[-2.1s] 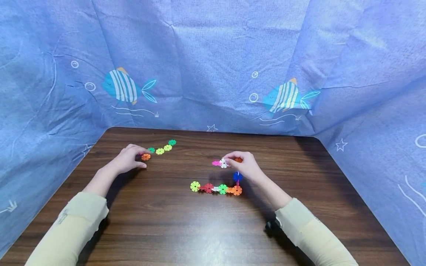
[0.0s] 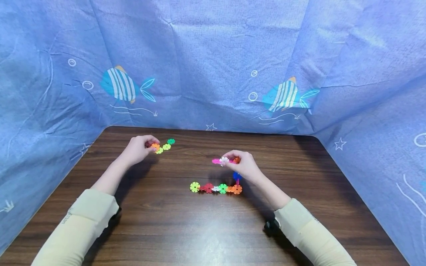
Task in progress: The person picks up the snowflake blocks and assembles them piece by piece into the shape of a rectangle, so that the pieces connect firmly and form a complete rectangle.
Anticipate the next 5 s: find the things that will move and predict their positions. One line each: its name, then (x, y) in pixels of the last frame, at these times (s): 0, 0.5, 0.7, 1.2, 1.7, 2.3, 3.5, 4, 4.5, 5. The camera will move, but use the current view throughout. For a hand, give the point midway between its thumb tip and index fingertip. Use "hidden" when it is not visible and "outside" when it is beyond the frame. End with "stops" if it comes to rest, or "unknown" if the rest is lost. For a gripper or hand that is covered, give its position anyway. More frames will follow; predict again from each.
orange snowflake block: (155, 147) (174, 146) (183, 148) (201, 155) (207, 159) (208, 160) (211, 161) stops
left hand: (156, 146) (174, 144) (182, 146) (198, 154) (203, 159) (205, 160) (209, 159) (211, 159) (209, 159) (192, 151)

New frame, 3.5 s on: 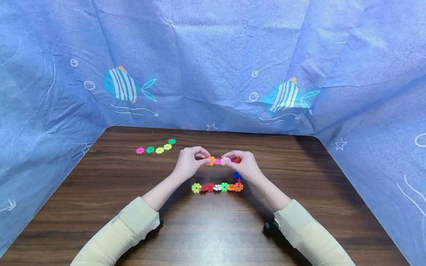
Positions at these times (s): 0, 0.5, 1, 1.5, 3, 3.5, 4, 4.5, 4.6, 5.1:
yellow snowflake block: (160, 150) (160, 150) (160, 150) (160, 150) (160, 150) (159, 152) (164, 150) (171, 147) (174, 147) (189, 152)
left hand: (210, 159) (212, 159) (210, 158) (193, 151) (159, 150) (159, 152) (164, 150) (173, 145) (175, 145) (188, 149)

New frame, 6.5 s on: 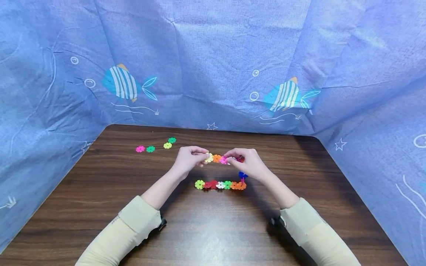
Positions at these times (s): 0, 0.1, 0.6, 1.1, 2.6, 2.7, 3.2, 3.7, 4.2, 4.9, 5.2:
multicolored snowflake block assembly: (228, 185) (228, 185) (230, 185) (231, 184) (238, 189) (238, 190) (238, 188) stops
orange snowflake block: (217, 158) (218, 159) (218, 159) (219, 160) (231, 159) stops
yellow snowflake block: (209, 158) (209, 158) (210, 159) (212, 160) (223, 158) stops
green snowflake block: hidden hidden hidden hidden (152, 149) (152, 149) (151, 149) (152, 152) (156, 151) (170, 143) (181, 143)
left hand: (209, 155) (209, 155) (211, 155) (212, 156) (153, 144) (150, 145) (148, 150) (151, 152) (155, 151) (170, 141) (181, 141)

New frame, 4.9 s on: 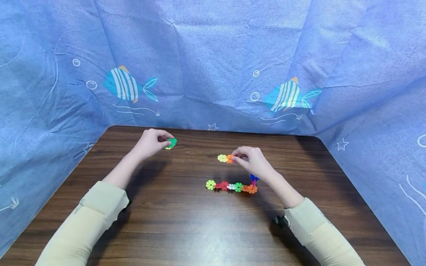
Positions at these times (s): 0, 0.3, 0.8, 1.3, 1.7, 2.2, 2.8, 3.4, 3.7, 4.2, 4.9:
multicolored snowflake block assembly: (238, 187) (239, 186) (238, 186) (238, 186) (236, 186) (238, 183) (238, 182) (239, 186) (237, 192) (235, 194) (230, 199)
orange snowflake block: (230, 159) (230, 159) (230, 159) (229, 159) (228, 158) (229, 158) (228, 157) (230, 156) (234, 161) (239, 160) (240, 168)
yellow snowflake block: (222, 158) (222, 158) (222, 158) (222, 158) (221, 158) (222, 158) (221, 159) (224, 157) (228, 157) (235, 155) (237, 162)
green snowflake block: (171, 143) (181, 144) (199, 151) (209, 155) (213, 156) (215, 156) (216, 157) (217, 155) (222, 154) (230, 151) (232, 157)
left hand: (171, 141) (182, 142) (198, 149) (207, 154) (211, 156) (213, 156) (214, 156) (208, 153) (194, 149) (173, 144) (147, 143)
right hand: (232, 159) (232, 160) (232, 159) (231, 159) (230, 159) (227, 157) (222, 161) (226, 158) (233, 158) (239, 159) (241, 166)

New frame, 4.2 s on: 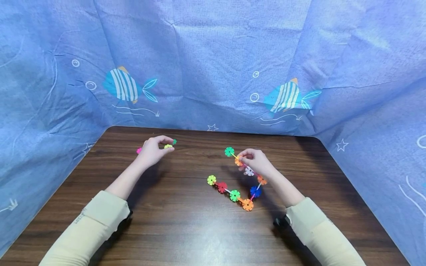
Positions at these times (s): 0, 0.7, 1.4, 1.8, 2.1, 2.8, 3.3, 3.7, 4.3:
multicolored snowflake block assembly: (235, 195) (230, 200) (216, 199) (215, 200) (213, 200) (209, 193) stops
orange snowflake block: (239, 161) (240, 168) (237, 173) (236, 174) (236, 177) (235, 172) stops
yellow snowflake block: (234, 156) (237, 163) (235, 167) (235, 168) (234, 171) (236, 165) stops
green snowflake block: (230, 151) (232, 157) (233, 161) (233, 162) (232, 164) (235, 159) stops
pink snowflake block: (139, 151) (140, 151) (142, 151) (143, 153) (143, 153) (156, 147) (170, 142) (182, 145) (207, 151)
left hand: (172, 145) (147, 144) (141, 150) (142, 152) (143, 153) (154, 146) (168, 141) (181, 144) (205, 150)
right hand: (239, 159) (241, 167) (239, 172) (239, 167) (236, 169) (238, 164) (238, 164) stops

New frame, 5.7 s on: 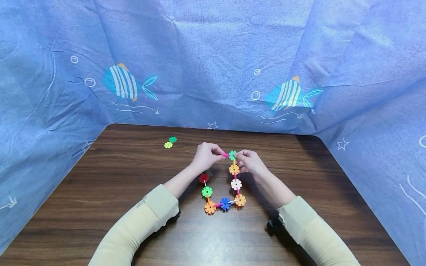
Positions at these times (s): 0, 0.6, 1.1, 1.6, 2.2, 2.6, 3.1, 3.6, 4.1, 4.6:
orange snowflake block: (234, 169) (234, 171) (235, 171) (234, 170) (238, 173) (239, 174) stops
yellow snowflake block: (234, 163) (234, 163) (235, 163) (235, 163) (238, 166) (239, 168) stops
green snowflake block: (233, 155) (233, 157) (234, 156) (235, 156) (237, 159) (239, 161) stops
pink snowflake block: (226, 155) (226, 157) (227, 157) (227, 156) (230, 159) (232, 161) stops
left hand: (225, 157) (227, 158) (229, 157) (222, 156) (202, 148) (184, 139) (172, 141) (168, 146) stops
right hand: (235, 157) (235, 158) (235, 158) (235, 158) (238, 160) (240, 162) stops

